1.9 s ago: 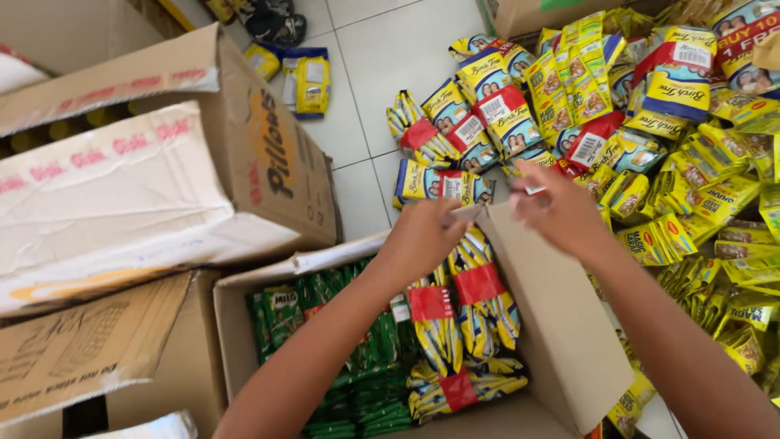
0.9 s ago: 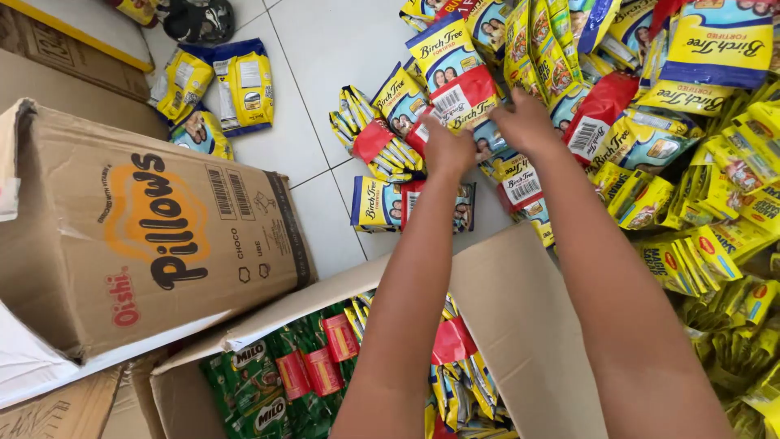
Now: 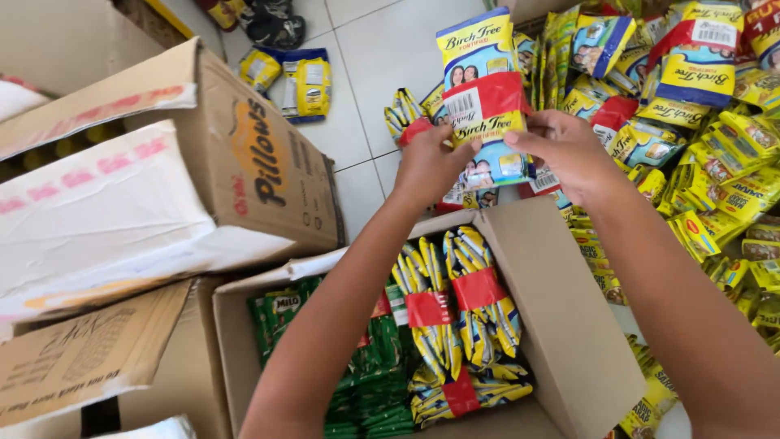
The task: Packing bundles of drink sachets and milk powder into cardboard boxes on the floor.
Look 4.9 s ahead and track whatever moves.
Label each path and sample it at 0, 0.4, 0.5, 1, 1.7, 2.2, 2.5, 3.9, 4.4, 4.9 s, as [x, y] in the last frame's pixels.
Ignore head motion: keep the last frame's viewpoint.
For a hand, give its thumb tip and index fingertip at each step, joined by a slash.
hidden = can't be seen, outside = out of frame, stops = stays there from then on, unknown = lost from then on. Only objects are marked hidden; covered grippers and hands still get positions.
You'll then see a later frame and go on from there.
red-taped yellow Birch Tree sachet bundle: [484, 104] [403, 246] [393, 295] [381, 355] [391, 316] [382, 321] [394, 319] stops
red-taped yellow Birch Tree sachet bundle: [411, 126] [411, 126] [411, 126] [411, 126] [411, 126] [411, 126] [411, 126] [422, 128] [422, 137] [421, 137]
left hand: [478, 145]/[465, 143] [398, 299]/[393, 284] [389, 344]/[385, 329] [394, 369]/[399, 375] [410, 322]/[411, 316] [388, 322]/[358, 281] [400, 323]/[373, 280] [423, 135]/[390, 111] [430, 150]/[423, 158] [424, 155]/[417, 162]
right hand: [512, 138]/[514, 124] [450, 285]/[451, 237] [437, 336]/[434, 274] [407, 402]/[417, 333] [409, 365]/[425, 325] [408, 363]/[407, 301] [412, 371]/[418, 303] [446, 135]/[441, 114] [436, 153]/[444, 130] [438, 156]/[435, 139]

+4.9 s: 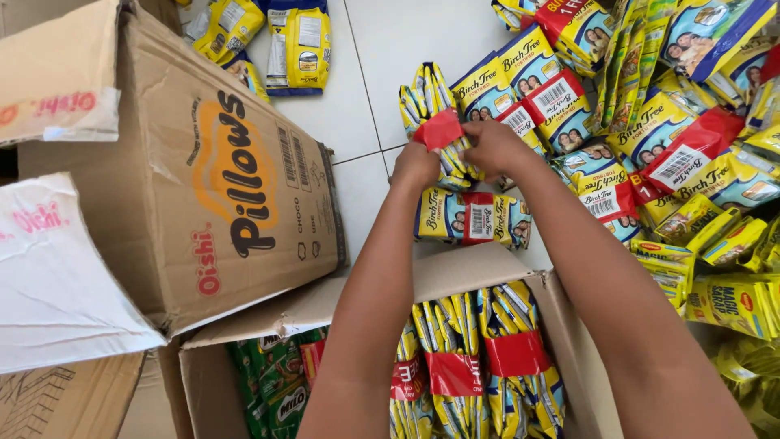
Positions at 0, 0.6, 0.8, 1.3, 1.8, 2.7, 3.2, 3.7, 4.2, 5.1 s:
red-taped yellow Birch Tree sachet bundle: [439, 128] [425, 118] [420, 144] outside outside [337, 386] [340, 398] outside stops
red-taped yellow Birch Tree sachet bundle: [474, 218] [474, 218] [474, 218] [474, 218] [474, 218] [474, 218] [474, 218] [474, 218] [461, 225] [434, 187]
left hand: [440, 150]/[429, 156] [426, 142]/[423, 148] [421, 157]/[415, 168] outside/[316, 438] outside [348, 383]/[347, 384] [356, 403]/[337, 404] [473, 213]/[455, 221] [450, 236]/[448, 237] [427, 195]/[419, 202]
right hand: [460, 159]/[457, 133] [462, 165]/[459, 118] [470, 198]/[469, 129] outside/[378, 395] outside [368, 420]/[377, 395] [392, 413]/[385, 357] [489, 186]/[479, 149] [465, 197]/[451, 184] [446, 186]/[446, 172]

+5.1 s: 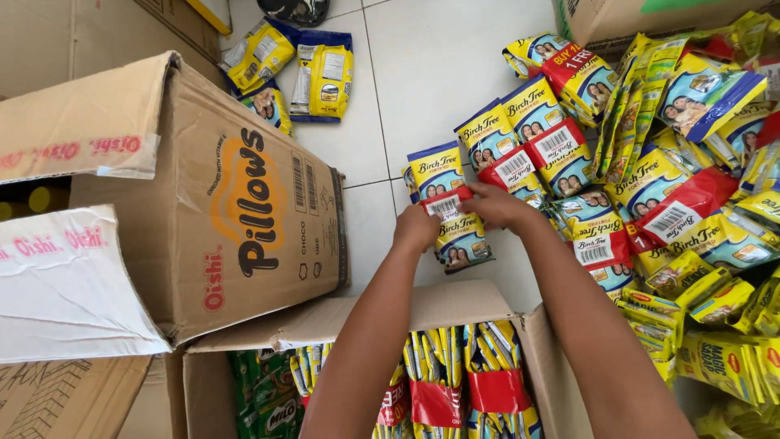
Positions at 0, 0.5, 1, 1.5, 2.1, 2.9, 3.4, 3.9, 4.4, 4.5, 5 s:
red-taped yellow Birch Tree sachet bundle: [447, 207] [456, 174] [447, 189] outside outside [312, 417] [308, 403] [304, 396] [311, 386] [305, 398] [306, 389]
left hand: [441, 215]/[432, 220] [447, 189]/[439, 183] [436, 196]/[423, 187] outside/[314, 380] outside/[272, 410] [308, 392]/[299, 366] [302, 359]/[289, 350] [298, 344]/[292, 329] [304, 334]/[298, 324] [292, 354]/[287, 347] [297, 359]/[298, 360]
right hand: [459, 207]/[460, 193] [476, 176]/[471, 165] [499, 177]/[489, 153] [401, 415]/[398, 307] outside/[330, 387] [315, 430]/[340, 364] [312, 431]/[325, 358] [316, 363]/[310, 326] [314, 398]/[309, 346] [313, 402]/[305, 353] [314, 399]/[305, 364]

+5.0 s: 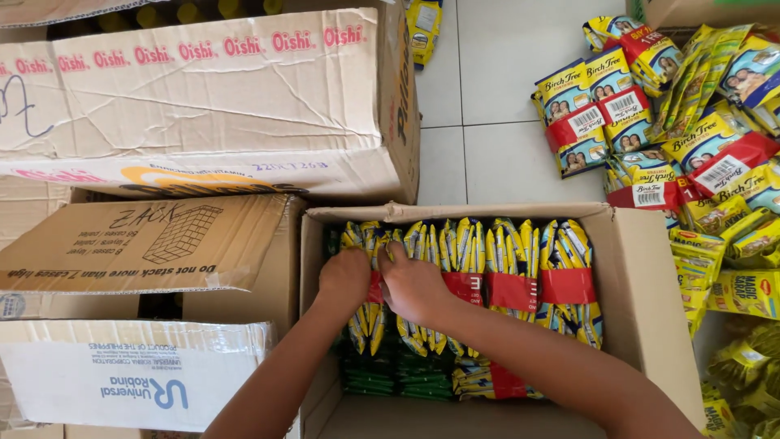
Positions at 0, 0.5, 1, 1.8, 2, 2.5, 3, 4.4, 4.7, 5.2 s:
red-taped yellow Birch Tree sachet bundle: [575, 123] [575, 123] [575, 123] [557, 150] [552, 153] [565, 160] [609, 120] [553, 415] [552, 410] [549, 408]
left hand: [357, 268]/[356, 270] [421, 242]/[407, 248] [591, 126]/[583, 128] [570, 155]/[552, 160] [569, 148]/[533, 162] [557, 160]/[543, 170] [593, 132]/[587, 122] outside outside outside
right hand: [387, 285]/[383, 255] [441, 258]/[433, 223] [631, 128]/[627, 116] [578, 160]/[572, 158] [572, 164]/[570, 156] [580, 165]/[584, 157] [633, 129]/[642, 101] [571, 400]/[541, 385] [574, 392]/[540, 381] [580, 399]/[537, 384]

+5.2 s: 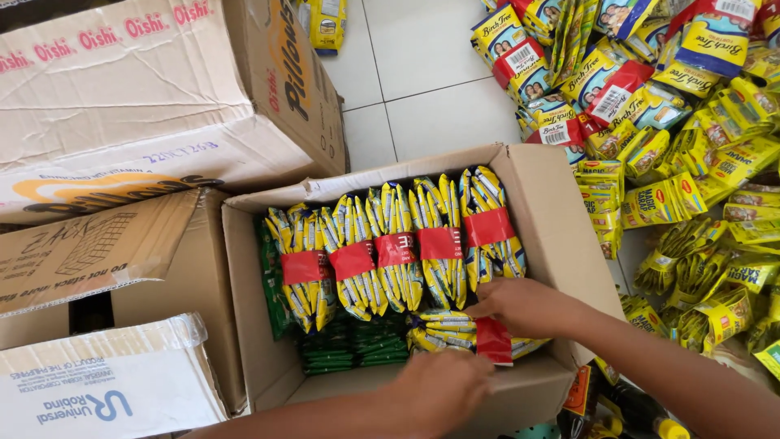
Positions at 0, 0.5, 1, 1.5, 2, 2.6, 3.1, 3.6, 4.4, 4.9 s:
red-taped yellow Birch Tree sachet bundle: [555, 133] [555, 133] [555, 133] [555, 133] [552, 148] [547, 152] [553, 138] [592, 71] [519, 63] [365, 235]
left hand: [488, 393]/[484, 368] [420, 350]/[425, 330] [450, 336]/[436, 322] [582, 112]/[573, 103] [519, 155]/[521, 166] [513, 148]/[525, 166] [525, 141]/[526, 143] [552, 87]/[551, 81] [477, 89]/[470, 91] [336, 268]/[349, 268]
right hand: [504, 320]/[466, 317] [489, 327]/[469, 317] [504, 286]/[488, 273] [590, 135]/[586, 126] [570, 139]/[572, 133] [570, 147]/[570, 131] [564, 141]/[580, 121] [616, 77]/[628, 50] [542, 77]/[545, 28] [390, 228]/[375, 195]

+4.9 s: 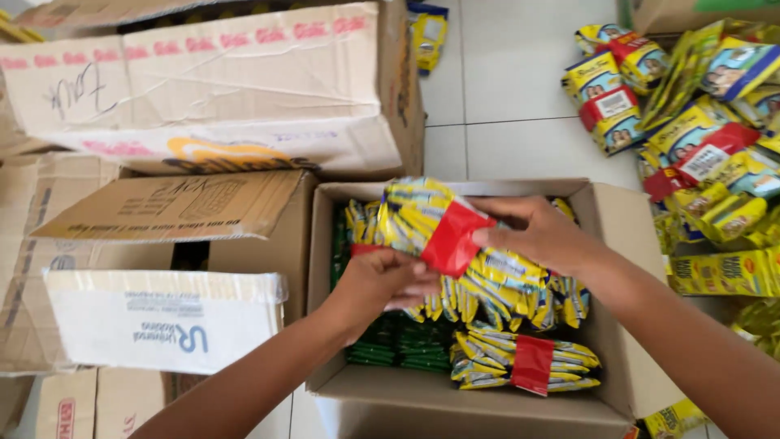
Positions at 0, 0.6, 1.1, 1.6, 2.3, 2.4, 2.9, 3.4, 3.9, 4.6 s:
red-taped yellow Birch Tree sachet bundle: [455, 240] [393, 351] [393, 359] [390, 365] [389, 363] [390, 360] [401, 357] hidden hidden hidden
red-taped yellow Birch Tree sachet bundle: [607, 105] [607, 105] [607, 105] [607, 105] [607, 105] [607, 105] [607, 105] [607, 105] [616, 118] [579, 137]
left hand: [418, 265]/[427, 269] [368, 398]/[377, 398] [367, 404]/[357, 413] [355, 392]/[349, 354] [357, 368]/[360, 360] [357, 366]/[361, 357] [401, 347]/[393, 331] [646, 112]/[638, 105] [610, 116]/[611, 108] [581, 135]/[572, 137]
right hand: [480, 238]/[466, 207] [408, 340]/[392, 325] [407, 349]/[386, 329] [402, 355]/[380, 337] [419, 363]/[401, 340] [423, 366]/[411, 343] [438, 338]/[432, 322] [647, 138]/[647, 127] [603, 136]/[616, 111] [613, 145]/[607, 125]

